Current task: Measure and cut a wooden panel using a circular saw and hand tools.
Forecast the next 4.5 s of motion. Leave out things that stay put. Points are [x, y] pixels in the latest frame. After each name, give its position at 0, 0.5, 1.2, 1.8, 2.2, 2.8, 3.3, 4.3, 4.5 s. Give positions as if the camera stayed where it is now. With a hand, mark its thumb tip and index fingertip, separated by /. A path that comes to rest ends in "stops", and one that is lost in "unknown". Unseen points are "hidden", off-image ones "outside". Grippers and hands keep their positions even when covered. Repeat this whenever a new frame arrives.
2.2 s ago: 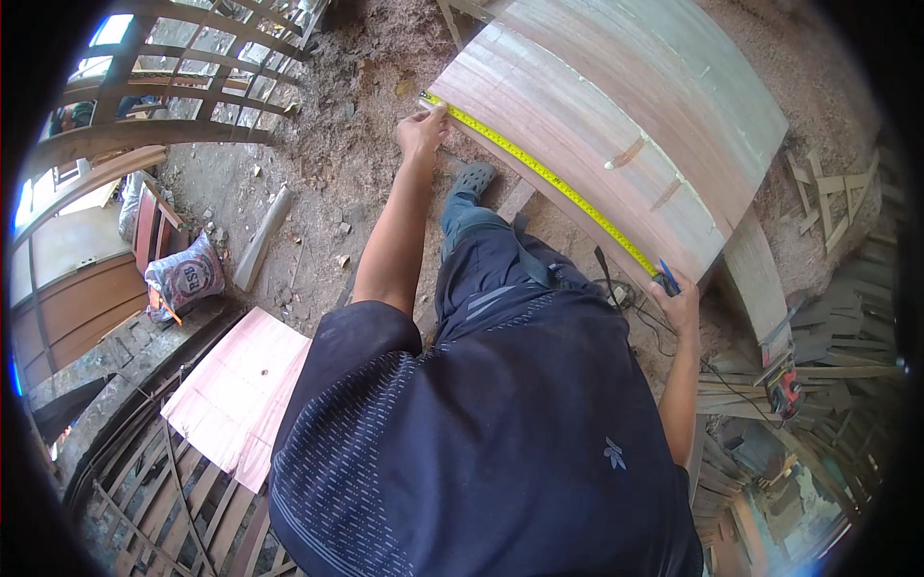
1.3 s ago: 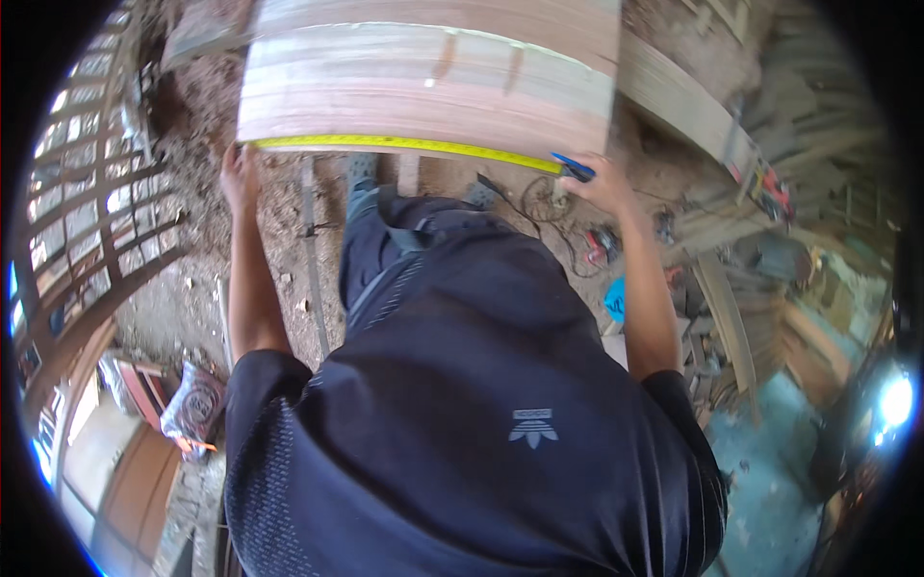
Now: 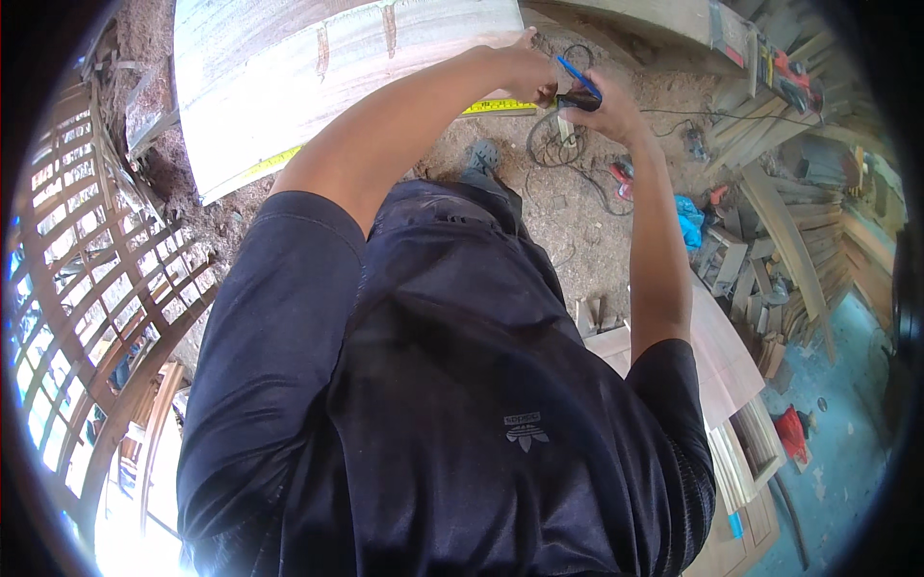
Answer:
blue pen: [579, 78] [607, 68] [551, 153] [552, 160] [541, 153] stops
right hand: [565, 114]/[578, 89] [614, 86]/[609, 73] [538, 135]/[533, 119] [524, 128]/[534, 127] [518, 126]/[529, 121] stops

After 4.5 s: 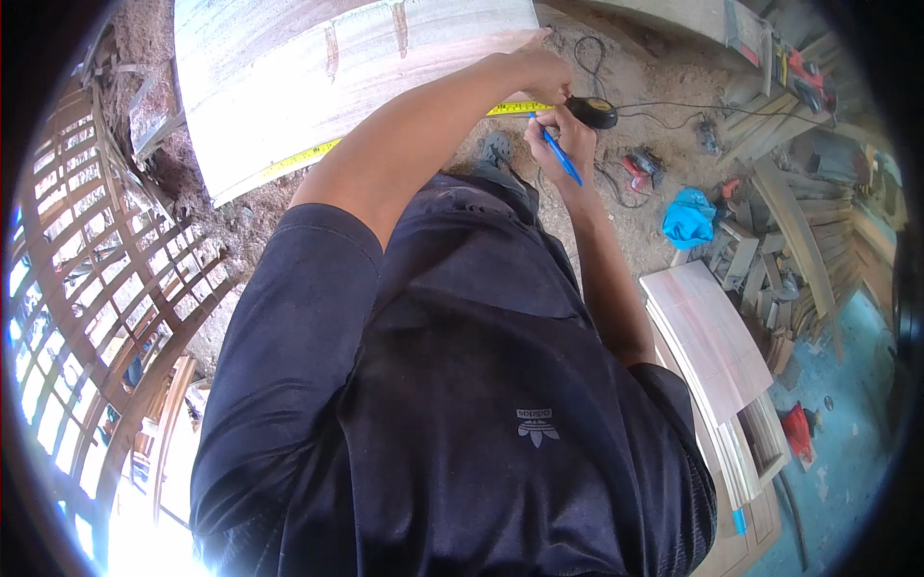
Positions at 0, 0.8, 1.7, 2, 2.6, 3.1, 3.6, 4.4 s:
yellow tape measure with black case: [592, 111] [592, 112] [579, 105] [573, 95] [571, 101] outside outside outside
blue pen: [557, 150] [559, 149] [602, 118] [591, 107] [608, 103] outside outside outside
right hand: [533, 123]/[543, 119] [535, 123]/[544, 120] [568, 108]/[582, 85] [559, 104]/[565, 82] [570, 93]/[569, 91] outside outside outside

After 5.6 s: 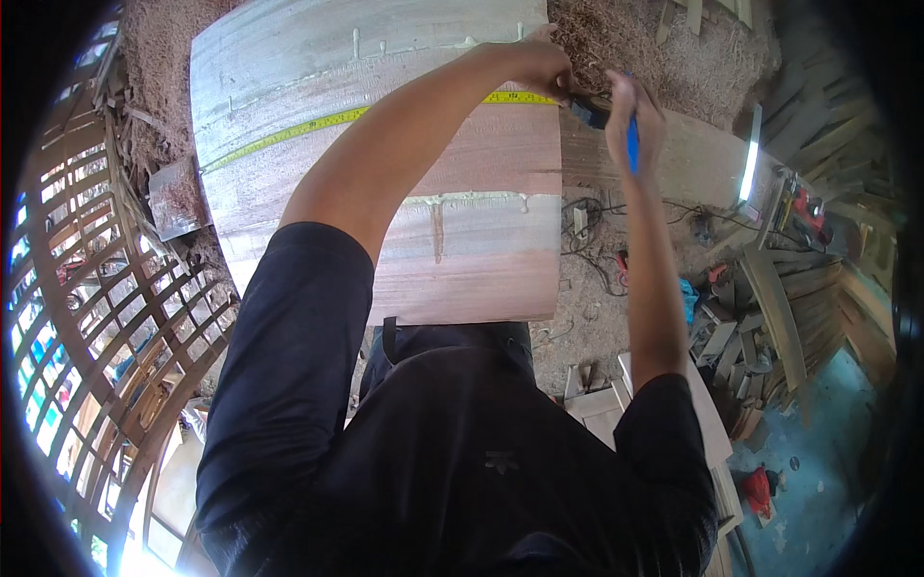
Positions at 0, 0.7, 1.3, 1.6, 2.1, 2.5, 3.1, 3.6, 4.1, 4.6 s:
blue pen: [632, 140] [565, 163] [565, 159] [566, 160] [565, 160] [567, 159] [567, 161] [577, 174] [611, 117] [615, 115]
left hand: [567, 108]/[561, 97] [563, 101]/[566, 95] [562, 99]/[566, 92] [564, 98]/[569, 91] [564, 99]/[569, 92] [563, 95]/[563, 86] [562, 93]/[564, 87] [561, 96]/[562, 88] [557, 101]/[559, 88] [295, 154]/[309, 144]
right hand: [610, 87]/[613, 82] [544, 118]/[560, 125] [542, 115]/[558, 119] [543, 117]/[560, 120] [544, 118]/[560, 121] [545, 116]/[561, 119] [545, 117]/[560, 121] [555, 123]/[572, 126] [572, 107]/[580, 87] [583, 96]/[577, 87]

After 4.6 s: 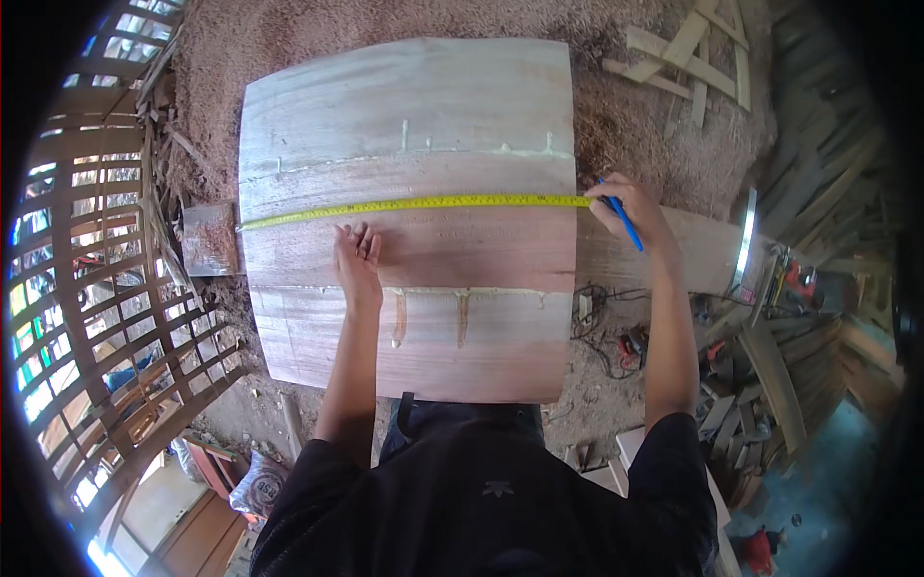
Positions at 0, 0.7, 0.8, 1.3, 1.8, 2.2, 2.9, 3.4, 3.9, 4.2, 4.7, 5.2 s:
yellow tape measure with black case: [595, 202] [604, 76] [599, 65] [619, 63] [602, 54] [600, 54] [586, 58] [601, 61] stops
blue pen: [624, 219] [641, 85] [635, 74] [645, 73] [619, 64] [615, 64] [615, 106] [580, 87] stops
left hand: [336, 228]/[348, 219] [341, 65]/[352, 71] [342, 61]/[351, 68] [351, 57]/[358, 65] [487, 29]/[486, 22] [567, 45]/[572, 44] stops
right hand: [598, 203]/[593, 194] [611, 75]/[608, 69] [605, 65]/[603, 59] [607, 59]/[604, 52] [597, 59]/[595, 49] [592, 60]/[591, 49] [589, 54]/[600, 42] [561, 60]/[573, 63] stops

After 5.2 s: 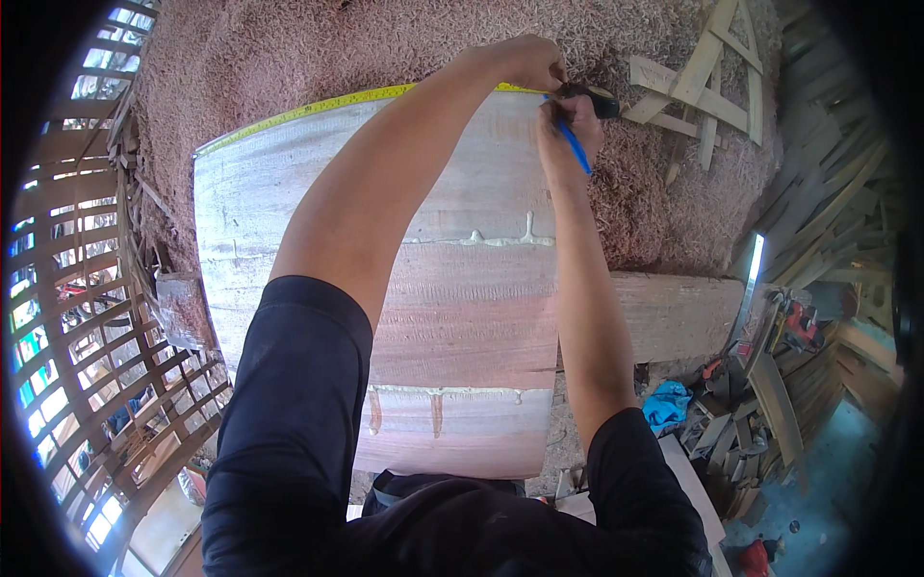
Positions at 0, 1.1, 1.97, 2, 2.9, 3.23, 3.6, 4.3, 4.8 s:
yellow tape measure with black case: [596, 102] [595, 103] [582, 100] [576, 98] [466, 449] [574, 475] [705, 330] [718, 335] [718, 335]
blue pen: [572, 141] [571, 145] [627, 129] [619, 115] [478, 475] [572, 471] [689, 340] [662, 402] [670, 393]
left hand: [557, 90]/[559, 80] [558, 90]/[560, 82] [558, 93]/[560, 81] [558, 93]/[560, 81] [396, 393]/[390, 391] [474, 467]/[492, 451] [487, 483]/[477, 463] [536, 468]/[529, 462] [616, 479]/[596, 459]
right hand: [546, 104]/[560, 109] [545, 107]/[560, 111] [603, 90]/[622, 92] [588, 89]/[609, 83] [449, 456]/[476, 450] [550, 461]/[584, 449] [691, 322]/[710, 317] [671, 386]/[681, 380] [651, 421]/[644, 415]

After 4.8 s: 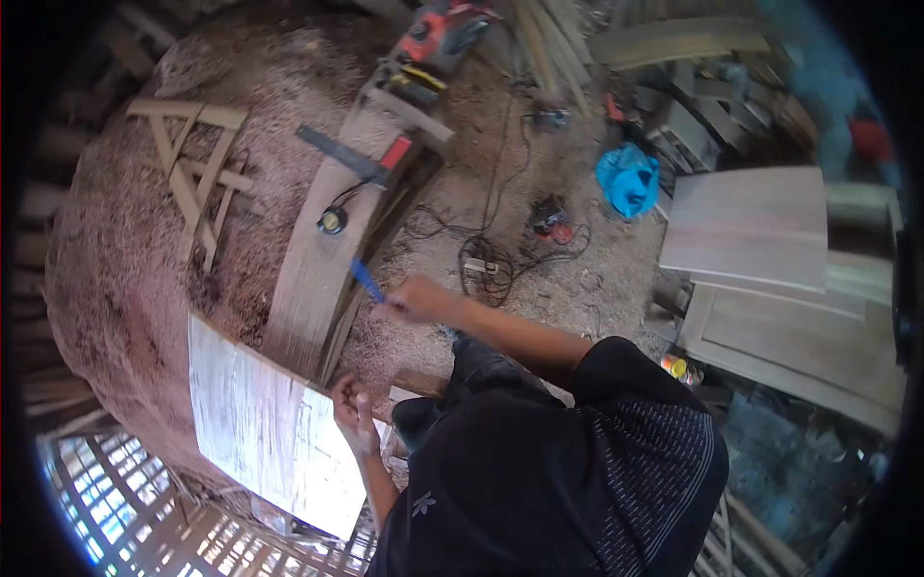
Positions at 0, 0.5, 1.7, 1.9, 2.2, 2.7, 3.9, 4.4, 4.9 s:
blue pen: [370, 283] [440, 383] [606, 330] [616, 302] [598, 298] [608, 394] [434, 456] [404, 434] [405, 437]
blue-handled chisel: hidden hidden [704, 154] [704, 154] [699, 154] [649, 181] [314, 360] [307, 356] [308, 365]
left hand: [352, 396]/[357, 391] [455, 374]/[457, 361] [588, 271]/[581, 284] [589, 252]/[582, 265] [599, 284]/[591, 299] [618, 386]/[615, 394] [425, 450]/[432, 433] [387, 420]/[400, 415] [391, 421]/[406, 418]
right hand: [381, 315]/[394, 310] [497, 381]/[486, 359] [697, 182]/[698, 186] [689, 167]/[690, 175] [691, 161]/[688, 167] [656, 207]/[648, 203] [321, 330]/[318, 323] [318, 328]/[312, 328] [318, 344]/[313, 342]

